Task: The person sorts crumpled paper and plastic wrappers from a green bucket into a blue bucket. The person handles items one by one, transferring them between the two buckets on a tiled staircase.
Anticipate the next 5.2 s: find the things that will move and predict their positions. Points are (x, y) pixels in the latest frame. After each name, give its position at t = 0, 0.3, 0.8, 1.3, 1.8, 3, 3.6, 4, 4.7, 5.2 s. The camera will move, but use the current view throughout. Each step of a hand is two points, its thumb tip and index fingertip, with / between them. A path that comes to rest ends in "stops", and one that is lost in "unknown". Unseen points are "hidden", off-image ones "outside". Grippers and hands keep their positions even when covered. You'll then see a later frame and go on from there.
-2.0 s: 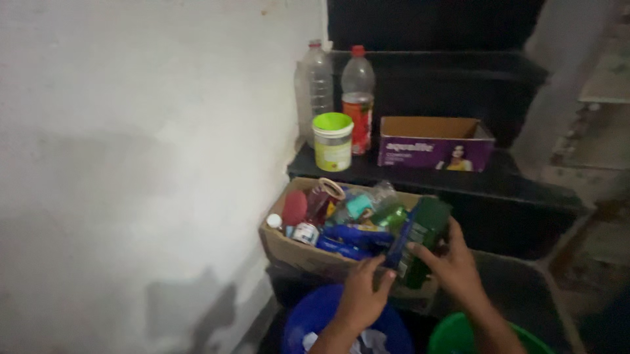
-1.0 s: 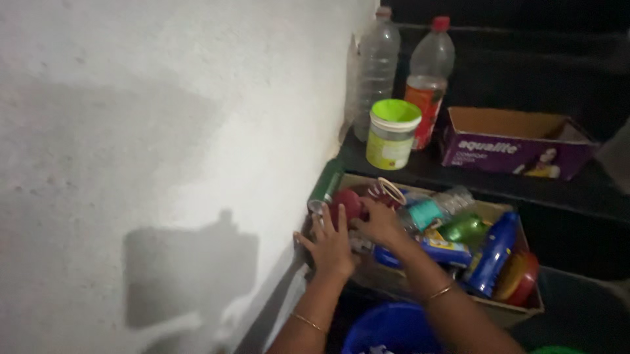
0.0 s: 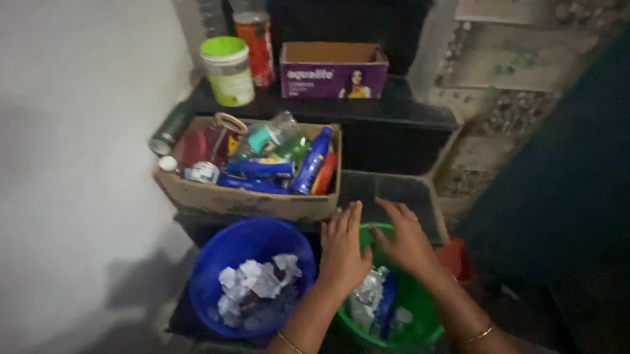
blue plastic bottle: (386, 303) (386, 303) (380, 293) (383, 288) (386, 283) (209, 110) (196, 138) stops
silver foil wrapper: (367, 293) (367, 293) (367, 293) (367, 293) (367, 293) (367, 293) (367, 293) (367, 293) (360, 286) (389, 251)
left hand: (367, 248)/(355, 202) (388, 291)/(381, 250) (383, 311)/(381, 307) (392, 303)/(389, 298) (394, 287)/(396, 251) (187, 166)/(171, 136) (196, 162)/(181, 126) (301, 198)/(297, 161) (366, 321)/(374, 306) (374, 296)/(376, 283)
right hand: (371, 230)/(379, 198) (392, 270)/(396, 243) (404, 272)/(402, 255) (416, 277)/(412, 259) (404, 257)/(404, 245) (204, 133)/(204, 96) (218, 155)/(219, 124) (318, 196)/(331, 163) (389, 299)/(390, 280) (396, 272)/(410, 241)

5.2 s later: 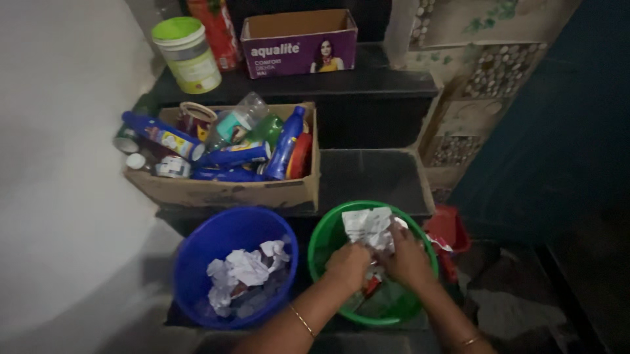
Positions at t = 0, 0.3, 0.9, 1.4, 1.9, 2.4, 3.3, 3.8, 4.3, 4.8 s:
silver foil wrapper: (370, 233) (330, 221) (221, 262) (230, 262) (230, 262) (230, 262) (230, 262) (220, 269) (211, 258) (218, 272)
red Parle wrapper: (372, 286) (372, 286) (372, 286) (372, 286) (372, 286) (351, 265) (269, 222) (258, 271) (250, 261) (257, 275)
left hand: (357, 279)/(359, 266) (326, 266)/(326, 253) (186, 290)/(201, 268) (282, 276)/(285, 245) (368, 288)/(369, 268) (368, 281)/(366, 272) (233, 244)/(219, 205) (217, 307)/(212, 290) (209, 292)/(223, 270) (263, 255)/(257, 234)
right hand: (378, 253)/(390, 220) (347, 241)/(357, 212) (247, 268)/(260, 235) (321, 251)/(334, 227) (377, 281)/(376, 263) (381, 277)/(385, 265) (289, 241)/(290, 224) (252, 304)/(250, 295) (238, 276)/(253, 264) (304, 261)/(308, 250)

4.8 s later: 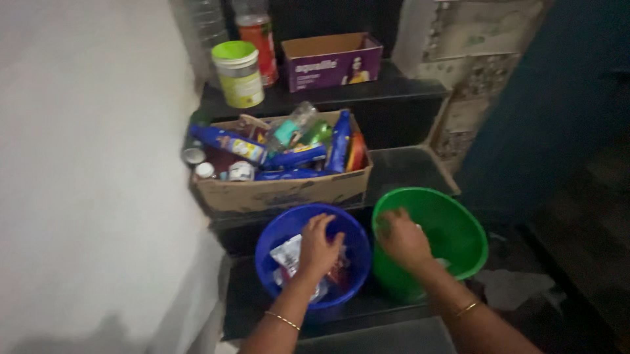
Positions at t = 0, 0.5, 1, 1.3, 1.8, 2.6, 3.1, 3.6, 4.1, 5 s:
large crumpled white paper: (402, 248) (402, 248) (396, 249) (399, 213) (304, 224) (293, 262) stops
left hand: (341, 233)/(332, 216) (400, 231)/(405, 215) (395, 231)/(398, 211) (407, 221)/(389, 190) (293, 235)/(279, 212) (411, 245)/(413, 218) (410, 242)/(417, 224) (403, 237)/(412, 217) (409, 259)/(407, 240) (408, 253)/(402, 234)
right hand: (382, 231)/(381, 223) (415, 235)/(418, 232) (402, 255)/(399, 252) (410, 221)/(402, 216) (320, 233)/(310, 220) (431, 251)/(420, 243) (430, 282)/(419, 272) (421, 274)/(412, 257) (423, 278)/(408, 258) (414, 287)/(408, 282)

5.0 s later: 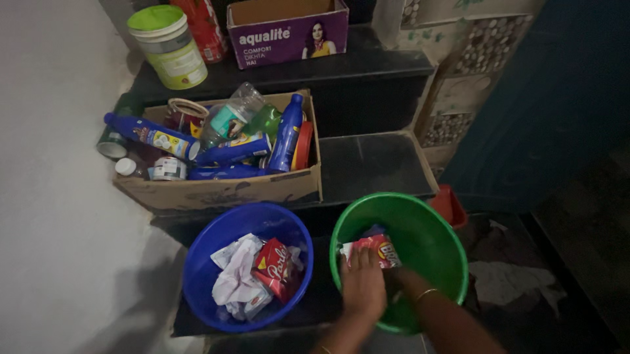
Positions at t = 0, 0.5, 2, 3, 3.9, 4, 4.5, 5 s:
crumpled white paper scrap: hidden (356, 226) (238, 253) stops
small blue and orange wrapper: (374, 231) (374, 231) (374, 231) (358, 234) (247, 277) (244, 275) (232, 266) (232, 266)
green plastic bucket: (398, 262) (382, 261) (389, 252) (400, 249) (394, 255) (394, 255) (393, 253) (398, 251)
left hand: (374, 272)/(369, 248) (353, 251)/(339, 213) (340, 235)/(334, 209) (346, 245)/(345, 214) (236, 252)/(231, 231) (257, 250)/(255, 230) (355, 242)/(356, 224) (357, 245)/(358, 229)
right hand: (388, 296)/(384, 289) (361, 255)/(358, 249) (390, 244)/(388, 234) (369, 221)/(366, 220) (279, 262)/(274, 237) (302, 255)/(296, 235) (405, 277)/(391, 256) (396, 291)/(380, 277)

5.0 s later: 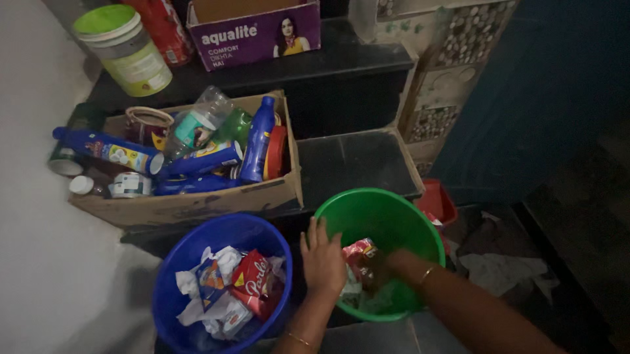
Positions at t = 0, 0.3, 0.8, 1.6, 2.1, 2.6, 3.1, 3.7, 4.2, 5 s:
crumpled white paper piece: hidden hidden hidden (234, 232) (224, 247) (211, 243) stops
small crumpled white paper: hidden hidden (367, 279) (282, 229) (248, 245) stops
red Bingo chips packet: (359, 255) (359, 255) (359, 255) (359, 255) (359, 255) (359, 255) (361, 262) (361, 265) (345, 227) (216, 307)
left hand: (337, 250)/(338, 232) (345, 253)/(334, 233) (346, 254)/(337, 229) (216, 264)/(199, 245) (201, 264)/(193, 235) (365, 256)/(367, 229) (346, 286)/(351, 270) (357, 283)/(352, 275) (313, 266)/(319, 234) (222, 340)/(222, 324)
right hand: (382, 292)/(366, 278) (374, 292)/(364, 280) (361, 284)/(358, 276) (269, 259)/(269, 233) (266, 259)/(268, 230) (382, 256)/(378, 237) (385, 273)/(372, 249) (385, 271)/(375, 251) (368, 232)/(382, 189) (236, 326)/(240, 292)

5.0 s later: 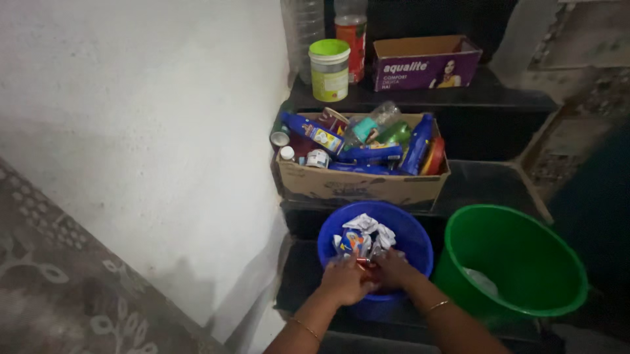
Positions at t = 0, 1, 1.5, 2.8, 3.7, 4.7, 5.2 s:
red Bingo chips packet: (365, 265) (389, 247) stops
crumpled white paper wad: hidden hidden (464, 270) (479, 228) (348, 220) stops
green plastic bucket: (512, 262) (512, 262) (512, 253) (525, 246) (525, 246) (569, 267) (547, 257)
left hand: (373, 288)/(369, 279) (495, 268)/(490, 253) (464, 230)/(456, 215) (468, 230)/(470, 211) (391, 229)/(385, 211) (490, 240)/(505, 214) (475, 245)/(478, 210)
right hand: (370, 289)/(371, 265) (511, 279)/(503, 257) (502, 300)/(482, 277) (499, 222)/(494, 218) (421, 229)/(415, 211) (474, 300)/(470, 286) (492, 285)/(486, 273)

